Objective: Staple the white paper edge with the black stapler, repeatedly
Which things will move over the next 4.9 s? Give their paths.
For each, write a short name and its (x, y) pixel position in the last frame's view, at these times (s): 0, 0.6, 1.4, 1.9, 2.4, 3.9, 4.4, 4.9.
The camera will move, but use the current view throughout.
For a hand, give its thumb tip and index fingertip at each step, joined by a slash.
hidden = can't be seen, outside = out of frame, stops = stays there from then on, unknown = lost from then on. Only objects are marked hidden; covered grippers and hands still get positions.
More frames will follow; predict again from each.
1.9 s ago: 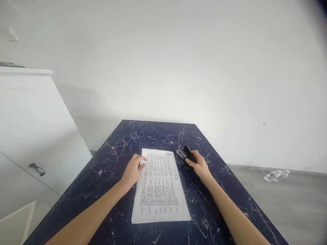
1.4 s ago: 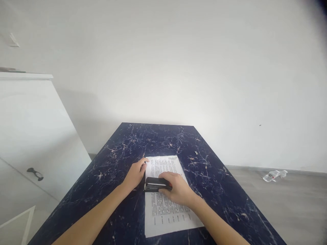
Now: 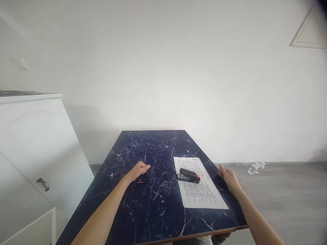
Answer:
white printed paper stack: (196, 181) (196, 181) (196, 181) (174, 181) (134, 183) stops
black stapler with orange button: (189, 176) (189, 176) (189, 176) (167, 176) (125, 179) (128, 180) stops
small silver staple strip: hidden hidden hidden hidden hidden (147, 155) (129, 156) (130, 155)
left hand: (151, 165)/(140, 171) (151, 165)/(140, 171) (152, 166)/(142, 172) outside outside outside unknown
right hand: (220, 162)/(222, 175) (214, 169)/(222, 177) (203, 177)/(198, 169) (174, 182)/(171, 173) (129, 186)/(130, 174) (150, 154)/(147, 153) (132, 155)/(130, 158) (161, 156)/(161, 157)

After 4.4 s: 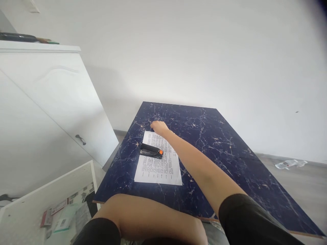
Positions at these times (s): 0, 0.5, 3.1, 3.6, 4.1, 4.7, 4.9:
white printed paper stack: (159, 157) (159, 157) (191, 158) (192, 158) (195, 158) (191, 158) (191, 159)
black stapler with orange button: (151, 151) (151, 151) (179, 151) (178, 151) (188, 141) (217, 141) (215, 141)
right hand: (155, 128)/(153, 130) (188, 134)/(187, 135) (184, 156)/(184, 152) (184, 156)/(183, 151) (196, 145)/(195, 141) (221, 142)/(221, 140) (220, 142)/(217, 137)

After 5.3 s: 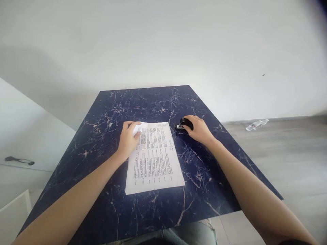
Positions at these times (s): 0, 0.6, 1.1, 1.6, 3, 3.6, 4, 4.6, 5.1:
white printed paper stack: (153, 156) (151, 148) (150, 146) (150, 142) (151, 138) stops
black stapler with orange button: (185, 125) (180, 129) (179, 130) (180, 130) (180, 130) (178, 132) stops
left hand: (139, 132)/(141, 123) (136, 127)/(136, 125) (133, 126)/(134, 123) (132, 124)/(132, 121) (137, 125)/(138, 118) stops
right hand: (185, 125)/(182, 119) (179, 130)/(173, 123) (178, 131)/(172, 125) (178, 131)/(171, 124) (178, 132)/(171, 127) (178, 125)/(173, 130) (178, 125)/(174, 130) (176, 128)/(174, 132) (176, 128)/(175, 132)

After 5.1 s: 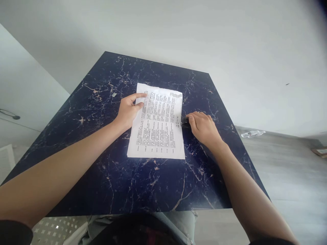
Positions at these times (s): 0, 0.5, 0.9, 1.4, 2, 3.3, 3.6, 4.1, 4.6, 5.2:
white printed paper stack: (158, 120) (158, 120) (157, 121) (158, 120) (158, 121) (161, 129) (162, 130) (168, 128) (170, 128) (167, 127)
black stapler with orange button: (188, 122) (187, 122) (186, 122) (183, 123) (191, 121) (200, 120) (200, 120) (191, 111) (172, 121) (166, 124)
left hand: (145, 104)/(147, 96) (145, 105)/(147, 96) (145, 105)/(147, 97) (145, 105)/(147, 96) (145, 104)/(148, 96) (153, 115)/(159, 113) (161, 127)/(166, 126) (163, 132)/(171, 125) (149, 112)/(155, 116) (145, 102)/(150, 110)
right hand: (191, 117)/(186, 121) (190, 117)/(185, 121) (189, 117)/(185, 122) (184, 119)/(183, 123) (194, 114)/(193, 124) (200, 127)/(200, 120) (200, 126)/(201, 120) (192, 116)/(195, 113) (173, 127)/(178, 123) (182, 118)/(176, 118)

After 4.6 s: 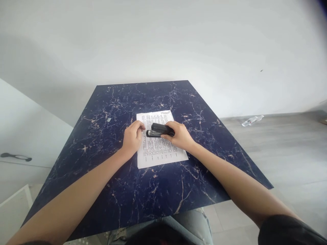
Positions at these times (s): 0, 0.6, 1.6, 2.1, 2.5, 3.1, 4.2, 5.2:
black stapler with orange button: (160, 131) (156, 135) (156, 134) (155, 135) (158, 130) (150, 130) (151, 134) (148, 134)
left hand: (139, 128)/(145, 130) (134, 121)/(140, 126) (124, 116)/(136, 120) (121, 116)/(137, 120) (119, 116)/(132, 117) (128, 118)/(142, 120) (162, 160)/(167, 162) (159, 148)/(170, 145)
right hand: (163, 135)/(166, 131) (168, 127)/(164, 127) (168, 130)/(163, 129) (162, 132)/(160, 131) (163, 134)/(163, 126) (164, 140)/(155, 134) (157, 136)/(157, 132) (161, 147)/(159, 145)

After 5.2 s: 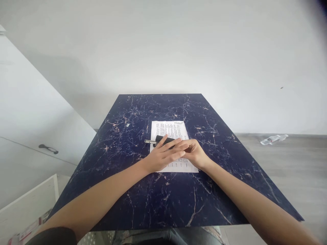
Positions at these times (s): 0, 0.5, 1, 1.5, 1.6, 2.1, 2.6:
small silver staple strip: (128, 125) (128, 125) (133, 125) (139, 125) (141, 126) (152, 142) hidden
small silver staple strip: hidden (182, 136) (205, 126) (201, 123) stops
left hand: (174, 155)/(186, 154) (161, 143)/(170, 137) (132, 128)/(135, 127) (143, 127)/(139, 125) (145, 128)/(140, 126) (152, 144)/(154, 141) (152, 145)/(154, 142)
right hand: (177, 154)/(175, 152) (186, 138)/(184, 134) (207, 126)/(206, 125) (204, 127)/(202, 122) (204, 128)/(203, 120) (205, 129)/(204, 124) (204, 129)/(202, 127)

